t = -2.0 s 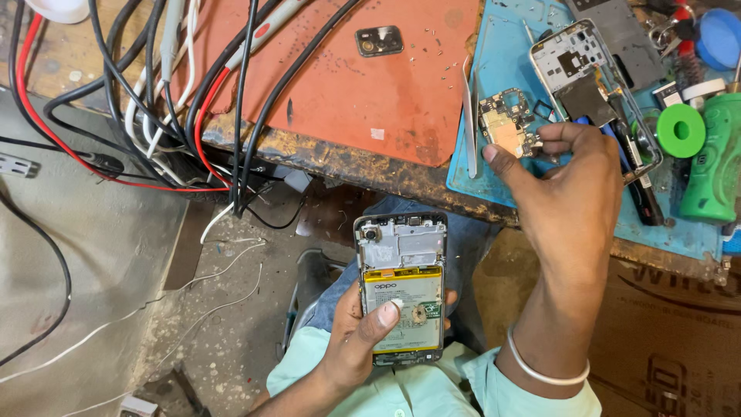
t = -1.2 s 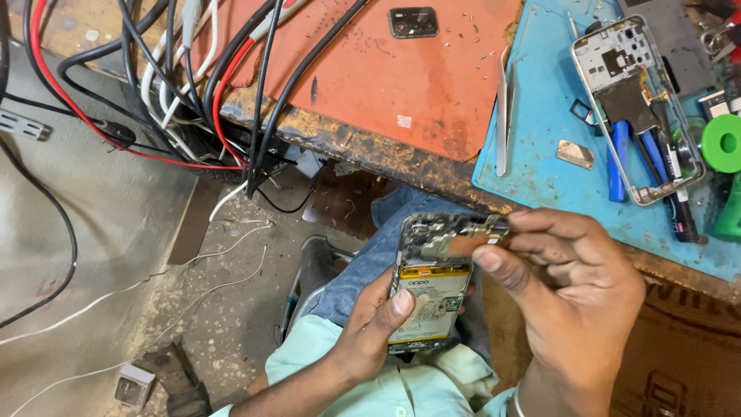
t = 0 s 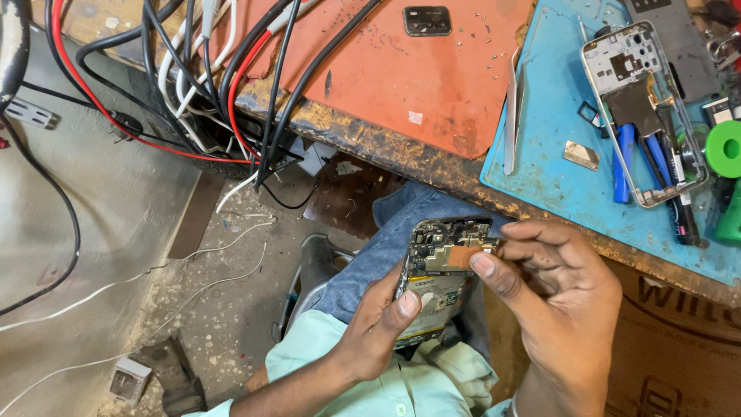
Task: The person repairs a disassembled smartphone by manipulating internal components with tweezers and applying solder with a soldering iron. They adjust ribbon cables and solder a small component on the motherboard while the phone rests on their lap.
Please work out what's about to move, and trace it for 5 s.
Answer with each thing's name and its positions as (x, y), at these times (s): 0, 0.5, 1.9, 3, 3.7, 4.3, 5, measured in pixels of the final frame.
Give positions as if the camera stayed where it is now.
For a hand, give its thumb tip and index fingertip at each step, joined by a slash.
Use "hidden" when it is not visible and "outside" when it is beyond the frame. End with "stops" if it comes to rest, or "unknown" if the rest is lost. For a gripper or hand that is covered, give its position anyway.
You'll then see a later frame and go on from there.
phone motherboard with copper patch: (454, 248) (457, 249) (459, 252) (450, 251) (445, 256) (440, 260) (441, 262)
left hand: (409, 296)/(444, 260) (411, 296)/(442, 262) (414, 298)/(441, 262) (396, 284)/(438, 260) (403, 273)/(435, 272) (398, 273)/(430, 277) (396, 274)/(425, 292)
right hand: (484, 265)/(512, 231) (488, 268)/(517, 235) (490, 271)/(520, 240) (482, 261)/(500, 240) (475, 262)/(492, 248) (469, 268)/(486, 254) (468, 276)/(490, 238)

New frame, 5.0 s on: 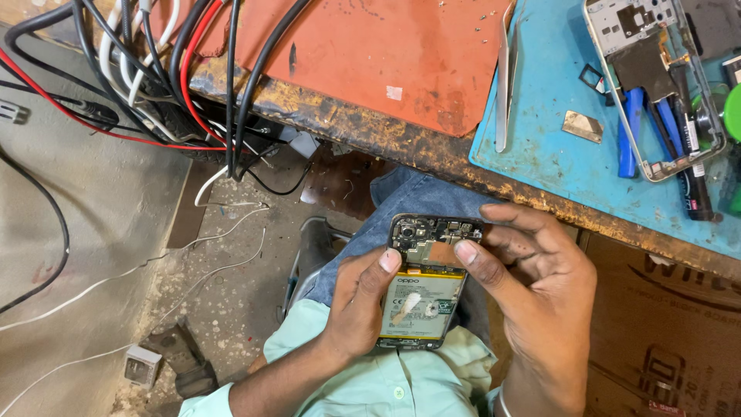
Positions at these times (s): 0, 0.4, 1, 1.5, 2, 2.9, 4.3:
opened smartphone with exposed battery: (425, 281) (418, 279) (417, 281) (419, 257) (412, 165) (416, 167) (420, 172)
phone motherboard with copper patch: (435, 241) (428, 236) (427, 234) (428, 179) (417, 86) (424, 94) (434, 90)
curved metal tweezers: (505, 80) (505, 80) (505, 80) (521, 71) (541, 97) (579, 140) (555, 148)
left hand: (387, 255)/(420, 272) (381, 247)/(420, 260) (380, 242)/(416, 259) (365, 191)/(414, 203) (358, 103)/(413, 111) (372, 101)/(425, 127) (377, 102)/(427, 125)
right hand: (464, 255)/(487, 213) (465, 269)/(490, 222) (459, 281)/(490, 225) (511, 113)/(548, 114) (547, 104)/(564, 105) (536, 141)/(576, 123) (502, 161)/(546, 136)

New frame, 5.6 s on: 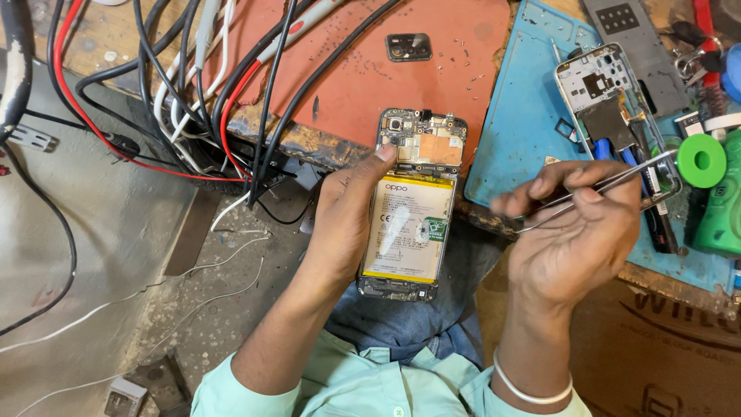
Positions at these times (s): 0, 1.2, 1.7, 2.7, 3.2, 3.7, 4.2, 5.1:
opened smartphone with exposed battery: (411, 205) (422, 268) (415, 278) (439, 316) (440, 320) stops
phone motherboard with copper patch: (423, 140) (439, 219) (425, 224) (455, 279) (457, 289) (453, 296) (452, 299) (456, 302)
curved metal tweezers: (596, 189) (543, 224) (651, 258) (550, 308) (560, 301) (555, 311) (555, 314) (539, 291)
left hand: (382, 153)/(417, 173) (388, 229)/(418, 255) (374, 239)/(417, 246) (415, 279)/(464, 255) (415, 293)/(465, 264) (412, 303)/(464, 276) (410, 308)/(464, 280) (424, 317)/(460, 293)
right hand: (579, 173)/(575, 171) (496, 235)/(487, 215) (577, 236)/(567, 223) (510, 311)/(523, 275) (540, 313)/(528, 282) (528, 319)/(523, 293) (528, 323)/(522, 294) (477, 284)/(505, 272)

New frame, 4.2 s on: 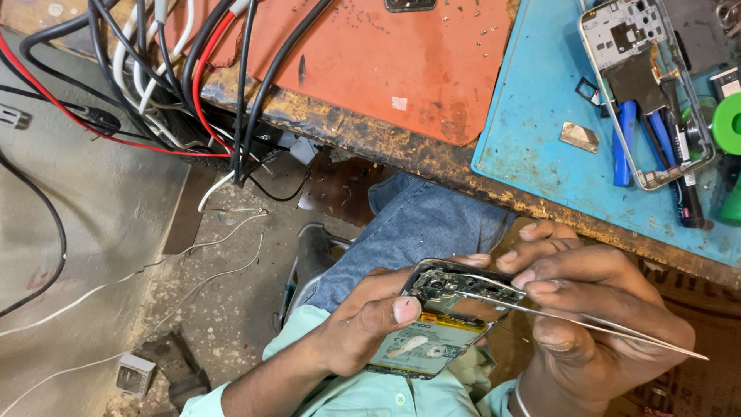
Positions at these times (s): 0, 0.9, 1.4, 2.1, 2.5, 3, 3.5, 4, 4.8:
opened smartphone with exposed battery: (440, 321) (445, 321) (443, 316) (436, 309) (433, 307) stops
phone motherboard with copper patch: (460, 293) (464, 299) (463, 286) (454, 266) (451, 265) (443, 253) (445, 255) (446, 259) (451, 264)
curved metal tweezers: (581, 320) (564, 293) (587, 279) (598, 283) (594, 298) (611, 300) (586, 304) (592, 311) (590, 298)
left hand: (412, 305)/(473, 270) (427, 314)/(468, 283) (419, 292)/(456, 294) (405, 265)/(463, 278) (402, 262)/(463, 276) (393, 249)/(456, 269) (397, 250)/(458, 272) (398, 253)/(459, 276) (404, 261)/(458, 284)
right hand: (549, 330)/(541, 292) (490, 281)/(523, 268) (552, 263)/(567, 235) (515, 295)/(574, 277) (503, 296)/(562, 288) (626, 327)/(595, 272) (583, 304)/(571, 279) (581, 306)/(575, 281) (583, 282)/(564, 277)

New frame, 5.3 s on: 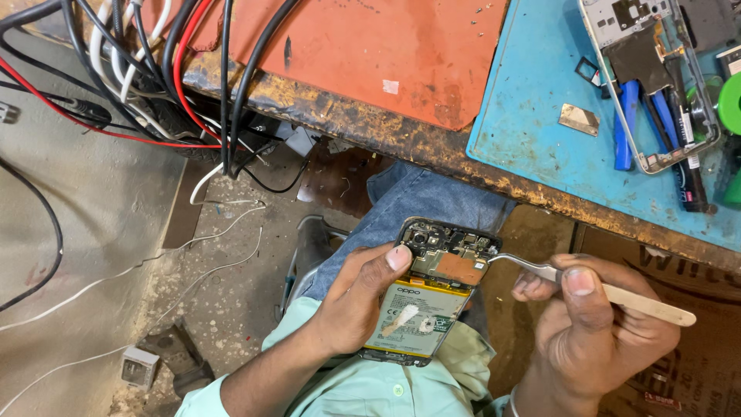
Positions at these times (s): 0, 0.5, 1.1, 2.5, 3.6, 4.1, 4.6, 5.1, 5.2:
phone motherboard with copper patch: (448, 254) (448, 258) (452, 266) (448, 283) (442, 283) stops
curved metal tweezers: (593, 287) (565, 274) (565, 276) (577, 287) (568, 291) (562, 292) stops
left hand: (397, 251)/(441, 272) (396, 253)/(433, 275) (419, 298)/(444, 263) (420, 306)/(423, 294) (433, 310)/(440, 294) (430, 309)/(434, 290) (437, 315)/(443, 293) (438, 311)/(447, 292) (441, 312)/(450, 291)
right hand: (589, 271)/(569, 268) (498, 280)/(539, 270) (495, 282)/(539, 277) (501, 295)/(553, 292) (491, 298)/(542, 300) (484, 297)/(535, 304) (486, 302)/(534, 305) (484, 304)/(539, 302) (487, 298)/(537, 303)

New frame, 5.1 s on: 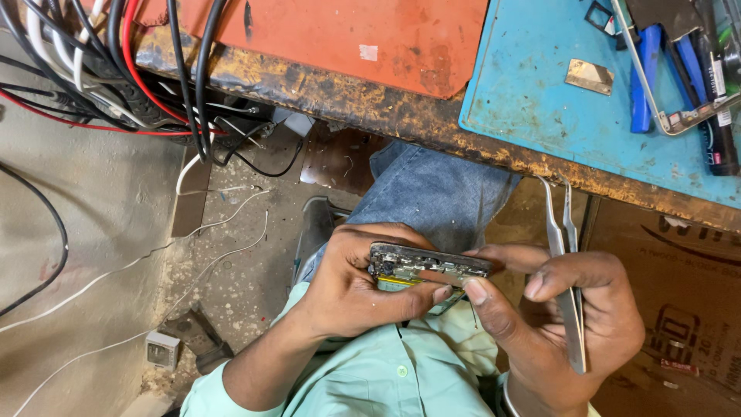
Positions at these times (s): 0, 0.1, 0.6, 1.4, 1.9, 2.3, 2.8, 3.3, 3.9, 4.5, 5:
opened smartphone with exposed battery: (424, 276) (426, 275) (430, 293) (337, 322) (337, 311) (348, 312) (345, 311) (344, 314) (340, 315) (341, 308) (366, 245)
phone motherboard with copper patch: (428, 268) (431, 265) (433, 268) (284, 300) (279, 278) (288, 280) (289, 277) (286, 279) (287, 278) (291, 268) hidden
curved metal tweezers: (566, 276) (568, 275) (566, 247) (485, 384) (518, 351) (541, 380) (554, 379) (543, 375) (540, 385) (539, 373) (536, 284)
left hand: (434, 298)/(441, 278) (435, 300)/(445, 276) (421, 256)/(494, 264) (295, 392)/(319, 324) (317, 352)/(313, 294) (327, 360)/(317, 298) (327, 359)/(318, 292) (322, 362)/(318, 300) (322, 364)/(318, 298) (331, 349)/(324, 288) (382, 258)/(374, 225)
right hand: (481, 288)/(541, 284) (484, 282)/(539, 285) (501, 266)/(547, 253) (380, 346)/(417, 368) (394, 364)/(450, 354) (389, 337)/(420, 325) (391, 344)/(425, 320) (387, 349)/(422, 331) (384, 353)/(439, 391) (385, 329)/(410, 349) (430, 285)/(513, 281)

